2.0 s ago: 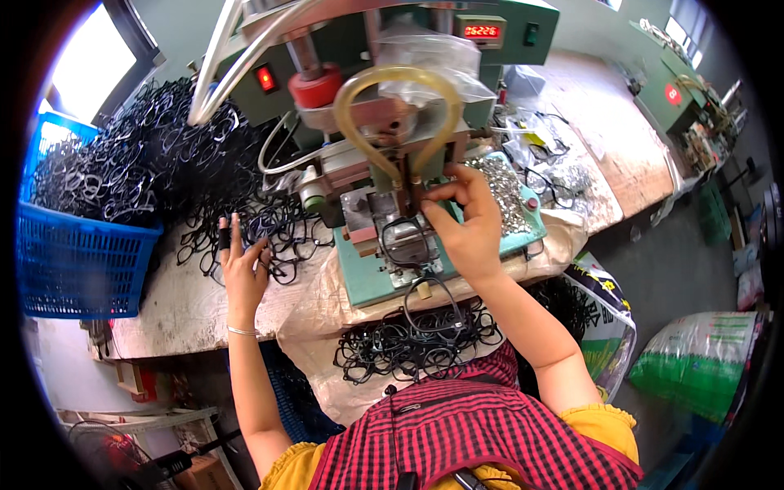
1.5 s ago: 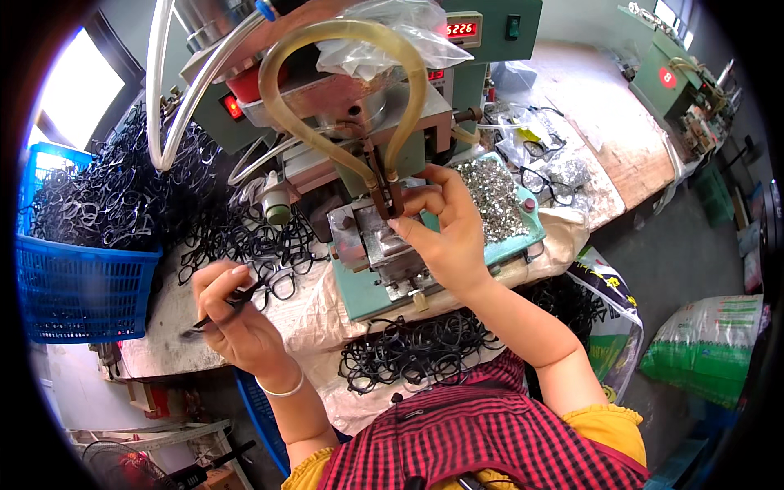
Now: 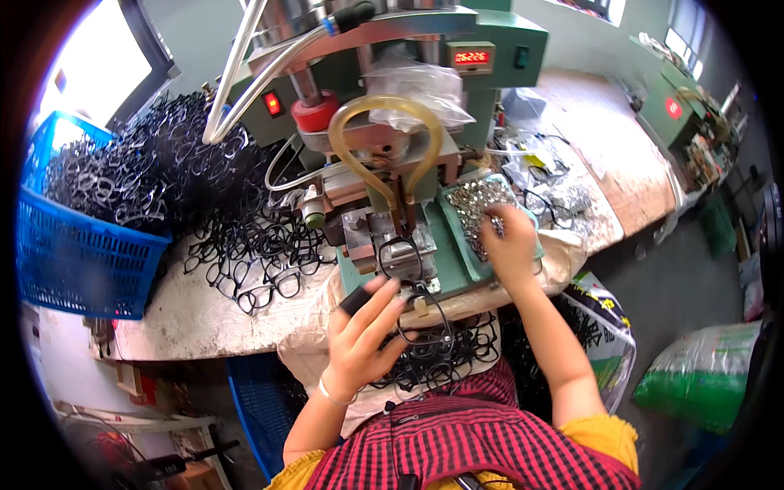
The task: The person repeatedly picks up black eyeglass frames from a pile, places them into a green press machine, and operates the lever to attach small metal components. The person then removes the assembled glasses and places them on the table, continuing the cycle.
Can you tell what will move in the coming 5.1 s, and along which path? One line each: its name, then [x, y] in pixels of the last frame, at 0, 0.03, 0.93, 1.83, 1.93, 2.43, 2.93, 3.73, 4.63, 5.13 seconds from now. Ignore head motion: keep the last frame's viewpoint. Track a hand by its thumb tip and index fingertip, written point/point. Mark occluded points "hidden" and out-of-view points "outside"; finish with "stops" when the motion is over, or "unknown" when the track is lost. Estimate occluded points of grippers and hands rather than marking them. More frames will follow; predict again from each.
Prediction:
black eyeglass frame: hidden hidden hidden [376, 315] [420, 293] [422, 284] [418, 289] [418, 289] hidden hidden
black eyeglass frame: hidden hidden hidden hidden hidden hidden hidden [264, 275] [389, 317] [418, 294]
left hand: [405, 323]/[400, 296] [394, 330]/[384, 304] [267, 237]/[267, 239] [392, 298]/[393, 288] [416, 299]/[426, 290] [418, 295]/[426, 287] [274, 291]/[264, 279] [263, 267]/[265, 270] [390, 286]/[396, 284] [423, 298]/[427, 286]
right hand: [486, 219]/[490, 212] [496, 223]/[501, 215] [498, 253]/[498, 245] [447, 234]/[444, 208] [483, 224]/[485, 212] [506, 217]/[507, 213] [504, 222]/[506, 214] [464, 239]/[462, 229] [441, 246]/[442, 209] [470, 231]/[473, 226]

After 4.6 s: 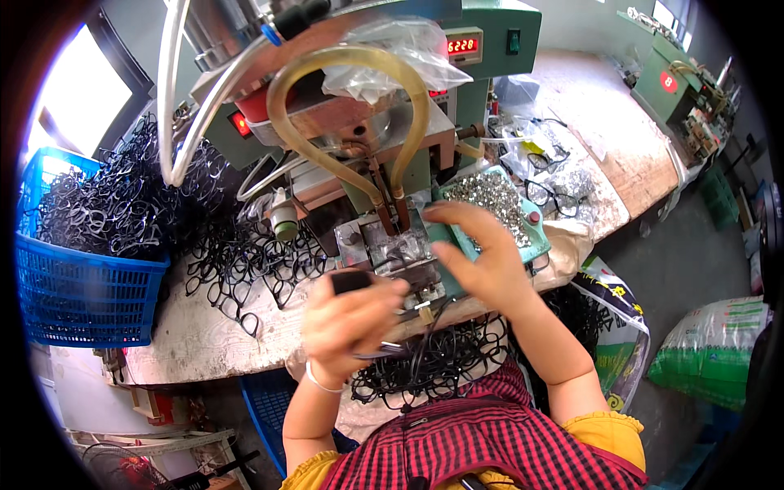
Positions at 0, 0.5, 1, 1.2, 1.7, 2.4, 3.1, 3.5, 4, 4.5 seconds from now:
black eyeglass frame: [390, 337] [419, 307] [419, 303] [419, 303] [419, 303] hidden hidden hidden hidden hidden
black eyeglass frame: [241, 311] [241, 311] [241, 311] [244, 311] [281, 313] [269, 282] [422, 303] [416, 305] stops
left hand: [386, 305]/[393, 303] [424, 310]/[427, 299] [199, 326]/[190, 318] [236, 304]/[228, 308] [262, 299]/[262, 299] [278, 274]/[284, 257] [423, 327]/[422, 309] [254, 302]/[250, 294] [274, 284]/[270, 283] [287, 282]/[289, 277]
right hand: [438, 253]/[436, 213] [469, 229]/[471, 223] [511, 209]/[507, 200] [484, 203]/[482, 196] [474, 239]/[470, 229] [414, 259]/[417, 211] [490, 205]/[490, 198] [495, 203]/[495, 195] [529, 243]/[531, 235] [418, 235]/[426, 213]

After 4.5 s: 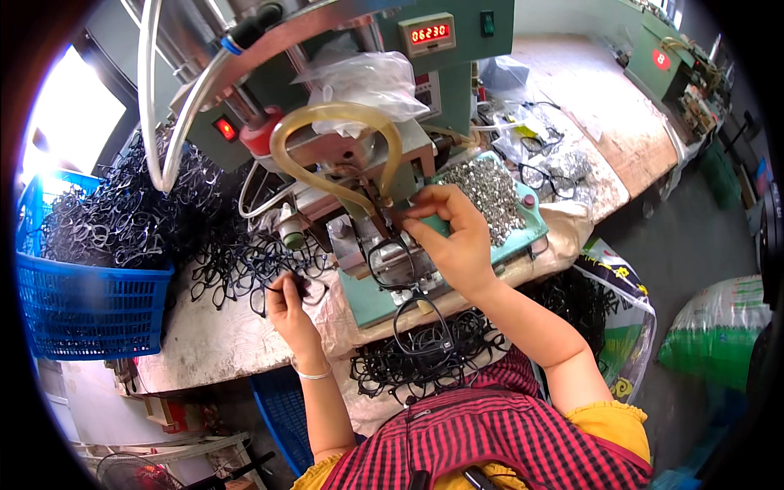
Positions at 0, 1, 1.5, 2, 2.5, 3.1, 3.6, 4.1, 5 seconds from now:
black eyeglass frame: [289, 292] [414, 293] [413, 296] [413, 296] [413, 296] hidden hidden hidden hidden
black eyeglass frame: hidden hidden hidden hidden hidden hidden [262, 296] [400, 327] [412, 293]
left hand: [287, 281]/[289, 276] [415, 303]/[421, 295] outside [313, 423]/[313, 400] [327, 417]/[324, 395] [292, 230]/[272, 230] [246, 295]/[249, 292] [400, 318]/[401, 309] [387, 343]/[386, 330]
right hand: [410, 225]/[416, 203] [483, 205]/[485, 199] [506, 199]/[505, 191] [496, 216]/[495, 208] [414, 223]/[420, 196] [398, 249]/[398, 193] [442, 243]/[438, 222] [491, 242]/[497, 217] [497, 186]/[496, 178]

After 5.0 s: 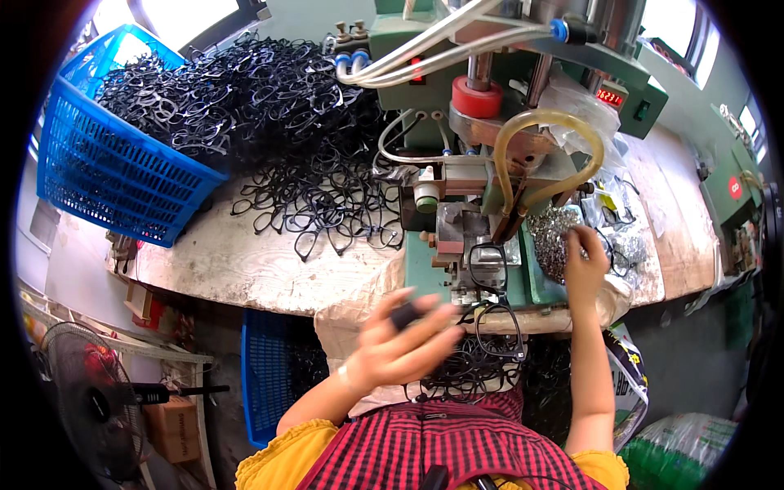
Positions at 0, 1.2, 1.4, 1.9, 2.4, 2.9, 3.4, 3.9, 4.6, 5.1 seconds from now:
black eyeglass frame: hidden [276, 213] [302, 229] [493, 291] [487, 292] [492, 302] [492, 302] [492, 302] hidden hidden
black eyeglass frame: hidden hidden hidden hidden hidden hidden hidden [260, 203] [477, 303] [492, 301]
left hand: [438, 337]/[450, 325] [297, 199]/[295, 206] [278, 215]/[307, 215] [507, 352]/[481, 337] [509, 350]/[493, 331] [278, 243]/[278, 237] [308, 224]/[306, 223] [287, 216]/[288, 207] [493, 307]/[509, 298] [485, 327]/[500, 307]
right hand: [572, 237]/[574, 230] [510, 237]/[520, 216] [504, 238]/[522, 210] [511, 255]/[517, 219] [555, 239]/[559, 234] [560, 246]/[560, 238] [584, 287]/[586, 280] [508, 238]/[526, 208] [539, 244]/[544, 230] [573, 240]/[574, 237]

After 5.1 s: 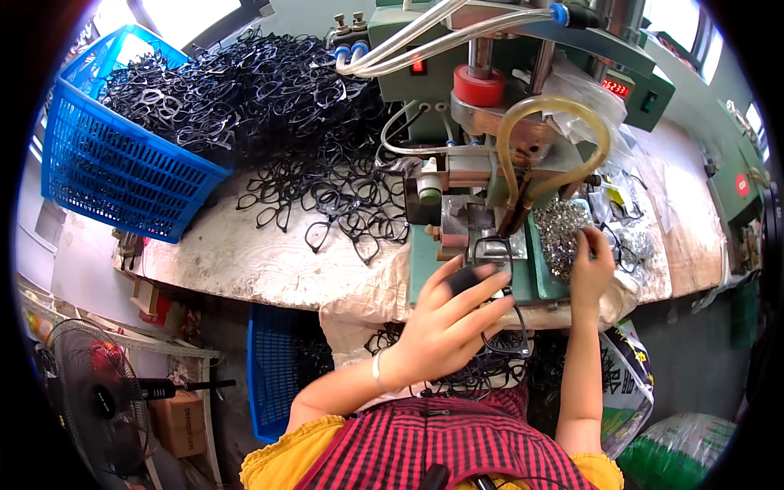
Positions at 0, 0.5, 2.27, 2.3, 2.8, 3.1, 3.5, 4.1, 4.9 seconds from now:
black eyeglass frame: hidden hidden [394, 200] [391, 212] [501, 298] [501, 294] [493, 296] [493, 296] hidden
black eyeglass frame: hidden hidden hidden hidden [324, 228] [324, 228] [324, 228] [327, 236] [396, 220]
left hand: [493, 321]/[508, 300] [339, 213]/[339, 202] [400, 210]/[417, 204] [399, 210]/[418, 204] [494, 307]/[509, 296] [486, 326]/[496, 308] [319, 230]/[319, 225] [326, 224]/[324, 229] [417, 223]/[427, 216]
right hand: [581, 236]/[582, 232] [558, 226]/[560, 219] [512, 245]/[499, 227] [511, 244]/[495, 227] [568, 252]/[572, 247] [562, 233]/[562, 226] [570, 227]/[570, 221] [573, 272]/[576, 265] [511, 253]/[526, 211]

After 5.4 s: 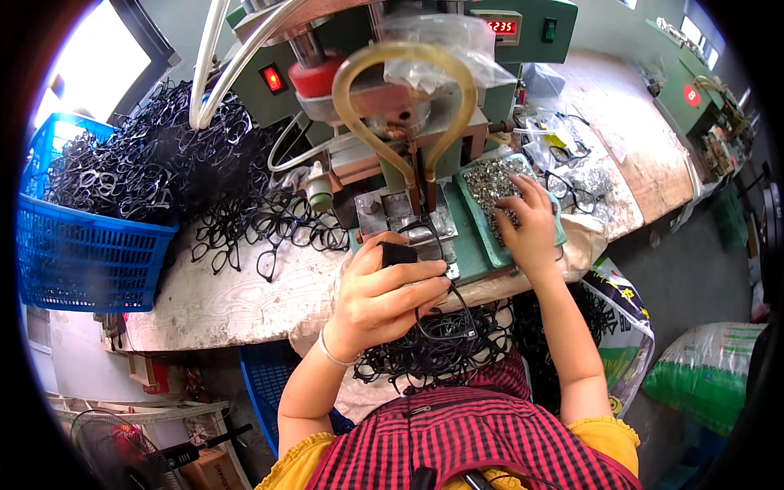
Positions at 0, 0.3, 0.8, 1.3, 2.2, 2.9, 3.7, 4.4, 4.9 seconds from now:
black eyeglass frame: [271, 251] [271, 251] [271, 251] [280, 265] [423, 281] [438, 280] [435, 280] [435, 280] hidden
black eyeglass frame: hidden hidden hidden hidden hidden hidden hidden [276, 228] [435, 287]
left hand: [436, 295]/[444, 283] [395, 323]/[389, 311] [270, 259]/[259, 260] [281, 272]/[265, 273] [421, 286]/[424, 271] [432, 319]/[421, 292] [288, 251]/[294, 240] [286, 227]/[280, 203] [441, 292]/[449, 278]
right hand: [497, 212]/[502, 203] [499, 198]/[503, 193] [513, 193]/[513, 185] [494, 219]/[493, 209] [472, 217]/[459, 171] [467, 224]/[464, 220] [545, 229]/[546, 222] [427, 212]/[439, 179] [514, 210]/[517, 200]

